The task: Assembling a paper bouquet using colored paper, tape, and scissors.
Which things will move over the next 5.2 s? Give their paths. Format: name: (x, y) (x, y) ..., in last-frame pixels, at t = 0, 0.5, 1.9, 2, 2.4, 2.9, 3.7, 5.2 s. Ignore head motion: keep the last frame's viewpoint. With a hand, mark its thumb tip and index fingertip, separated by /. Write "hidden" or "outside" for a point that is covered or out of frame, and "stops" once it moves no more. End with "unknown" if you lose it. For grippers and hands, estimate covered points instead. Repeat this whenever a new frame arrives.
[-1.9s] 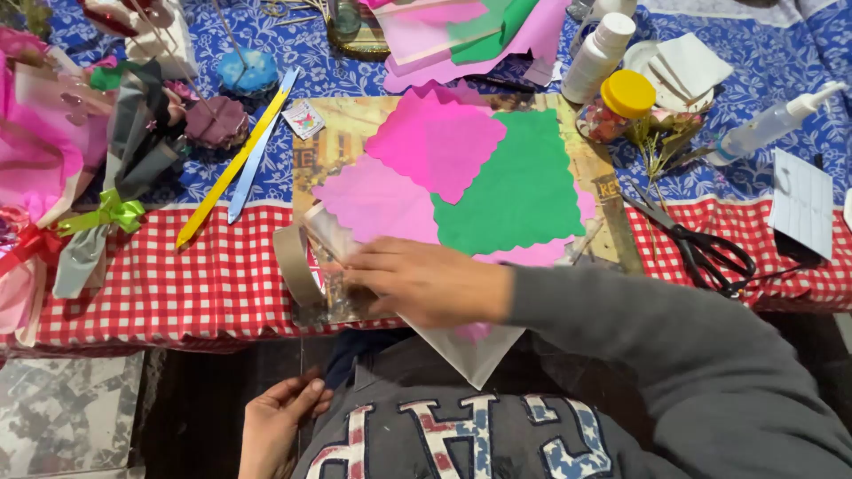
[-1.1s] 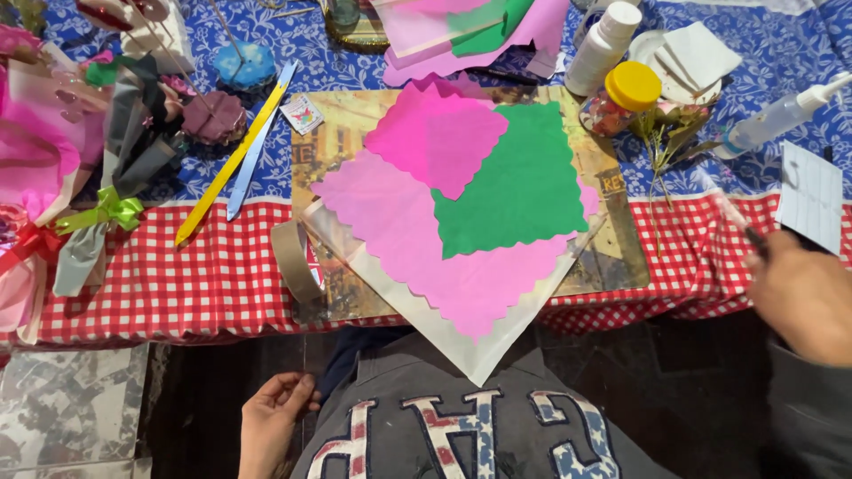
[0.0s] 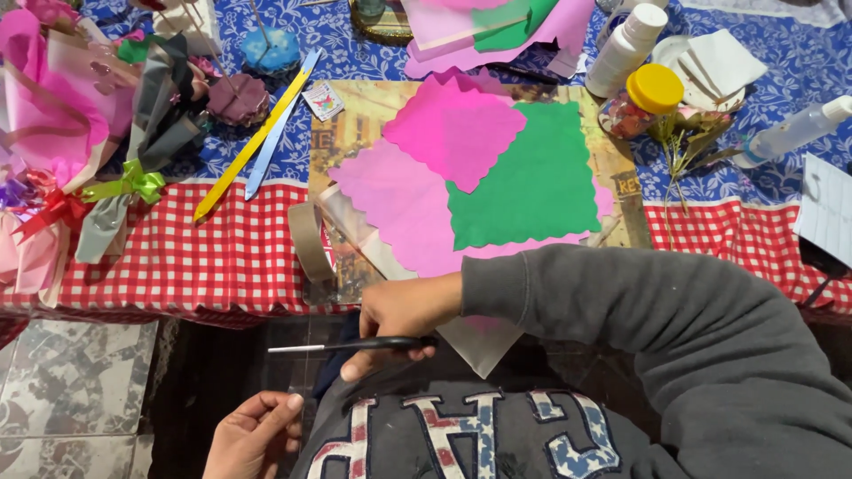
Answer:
black-handled scissors: (359, 345) (545, 298) (718, 236) stops
strip of clear tape: (301, 373) hidden (487, 179) (484, 180) (483, 186) (473, 194) (474, 190) (461, 186)
pink artificial flower sprig with leaves: (680, 142) (680, 142) (680, 142) (680, 142) (680, 142) (680, 142) (680, 142) (649, 138)
left hand: (294, 402)/(295, 403) (251, 417)/(242, 401) (466, 189)/(455, 175) (465, 191)/(453, 175) (463, 197)/(450, 184) (448, 206)/(412, 192) (435, 196)/(408, 174) (474, 278)/(463, 256)
right hand: (350, 379)/(398, 366) (583, 368)/(514, 286) (491, 180)/(504, 168) (488, 183)/(504, 169) (484, 187)/(502, 175) (482, 195)/(510, 177) (493, 243)/(483, 174) (617, 163)/(609, 160)

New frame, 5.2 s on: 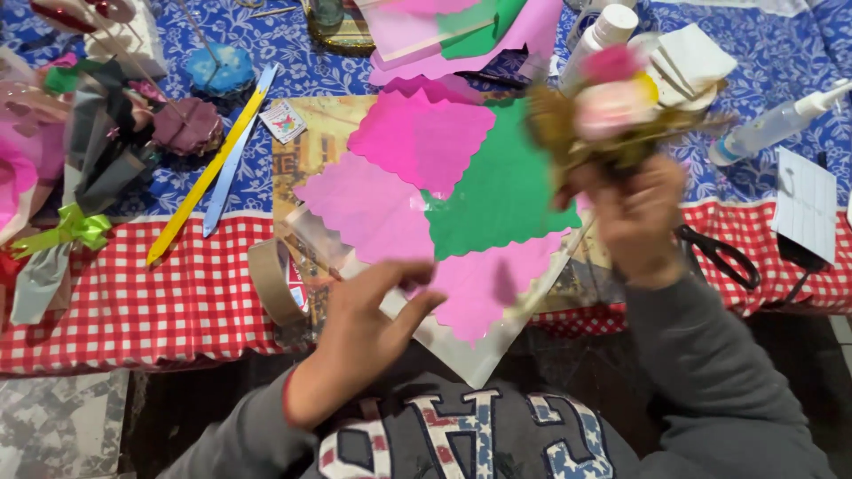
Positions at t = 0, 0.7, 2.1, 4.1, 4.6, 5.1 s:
layered pink, green and white wrapping papers: (446, 224) (446, 224) (448, 226) (431, 254) stops
pink artificial flower sprig with leaves: (615, 133) (436, 206) (454, 127) (418, 174) stops
loose pile of pink and green paper sheets: (459, 35) (459, 35) (459, 35) hidden hidden (417, 18)
left hand: (442, 298)/(430, 274) (444, 273)/(446, 257) (443, 356)/(469, 326) (444, 383)/(464, 354) stops
right hand: (582, 166)/(573, 163) (450, 278)/(456, 254) (461, 205)/(465, 208) unknown

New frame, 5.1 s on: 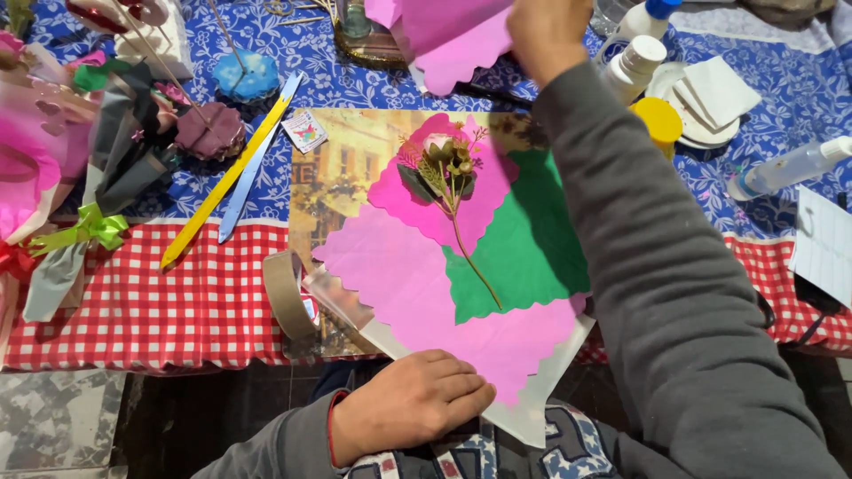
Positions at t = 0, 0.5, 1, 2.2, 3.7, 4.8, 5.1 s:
layered pink, green and white wrapping papers: (458, 277) (458, 277) (455, 270) (468, 247) stops
pink artificial flower sprig with leaves: (450, 194) (450, 194) (446, 189) (469, 159) (484, 115) (459, 128) (476, 127)
loose pile of pink and green paper sheets: (453, 29) (460, 26) (489, 22) stops
left hand: (469, 415)/(490, 389) (469, 422)/(492, 394) (454, 396)/(480, 370) (430, 386)/(457, 364) (503, 204)/(494, 201) (497, 225)/(503, 222) (513, 236)/(514, 230)
right hand: (515, 16)/(519, 18) (426, 80)/(430, 79) (450, 158)/(466, 114) (496, 111)/(508, 96) (518, 230)/(527, 227) (550, 236)/(533, 250) (552, 254)/(536, 270)

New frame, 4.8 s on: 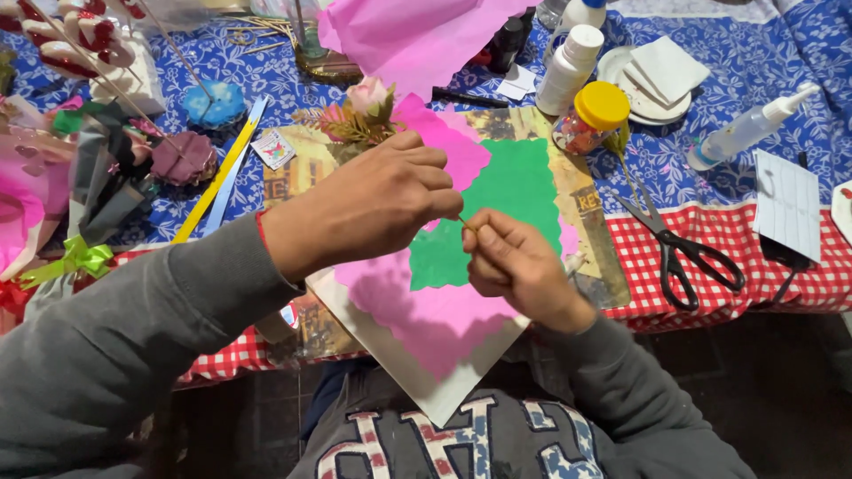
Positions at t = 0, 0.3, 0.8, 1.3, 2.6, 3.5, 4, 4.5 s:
pink artificial flower sprig with leaves: (373, 133) (381, 130) (386, 140) (422, 117) (459, 131) (441, 144) (444, 147) (433, 157)
left hand: (433, 218)/(438, 215) (444, 226)/(444, 220) (433, 244)/(431, 237) (429, 200)/(425, 196) (436, 186)/(445, 171) (422, 187)/(420, 178) (417, 183)/(416, 178) (294, 163)/(301, 140)
right hand: (489, 226)/(476, 241) (489, 240)/(476, 257) (478, 247)/(466, 267) (465, 259)/(460, 264) (446, 233)/(446, 242) (435, 223)/(450, 236) (433, 233)/(448, 237) (489, 236)/(502, 241)

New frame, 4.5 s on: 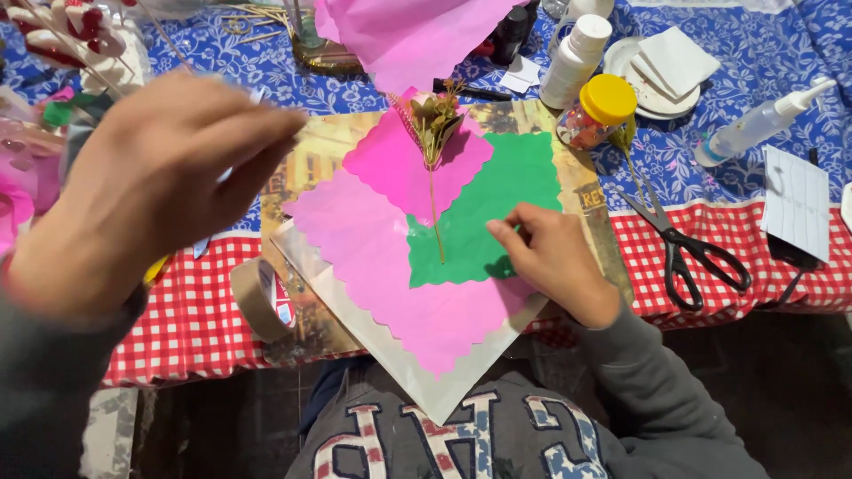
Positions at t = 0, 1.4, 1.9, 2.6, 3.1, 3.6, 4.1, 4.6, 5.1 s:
blue and white flower on a stick: (208, 91) (208, 91) (208, 91) (208, 91) hidden hidden hidden (510, 123) (521, 96)
left hand: (286, 152)/(293, 128) (393, 384)/(407, 358) (391, 400)/(396, 366) (189, 137)/(186, 141) (234, 75)/(222, 85) (226, 79)/(218, 89) unknown
right hand: (491, 227)/(504, 233) (452, 243)/(435, 237) (464, 248)/(435, 238) (534, 277)/(533, 264) (529, 285)/(526, 271) (529, 286)/(525, 273) (522, 284)/(519, 269) (533, 179)/(525, 96) (546, 174)/(539, 72)

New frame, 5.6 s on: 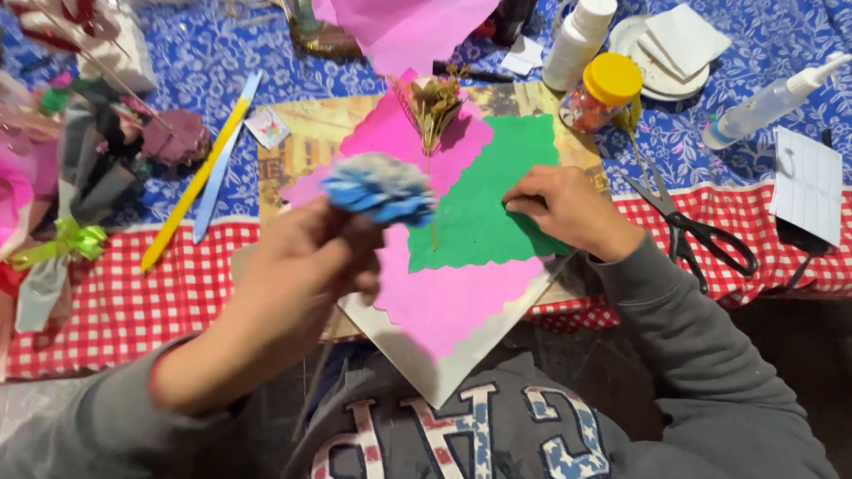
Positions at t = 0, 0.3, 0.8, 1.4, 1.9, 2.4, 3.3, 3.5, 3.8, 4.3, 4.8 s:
blue and white flower on a stick: (379, 190) (297, 254) (348, 250) (347, 251) (342, 250) (337, 251) (342, 249) (367, 288) (502, 442) (462, 408) (389, 295)
left hand: (378, 226)/(394, 225) (307, 278)/(329, 277) (344, 280)/(359, 264) (342, 280)/(358, 263) (339, 280)/(358, 266) (332, 281)/(352, 262) (338, 280)/(357, 262) (358, 312)/(376, 294) (434, 464)/(450, 444) (424, 435)/(435, 411) (380, 326)/(388, 286)
right hand: (515, 205)/(510, 195) (513, 219)/(508, 208) (519, 201)/(521, 195) (502, 220)/(502, 210) (492, 249)/(478, 239) (491, 242)/(485, 229) (483, 222)/(486, 214) (489, 218)/(488, 208) (485, 217)/(490, 206) (489, 184)/(500, 175) (507, 56)/(505, 56)

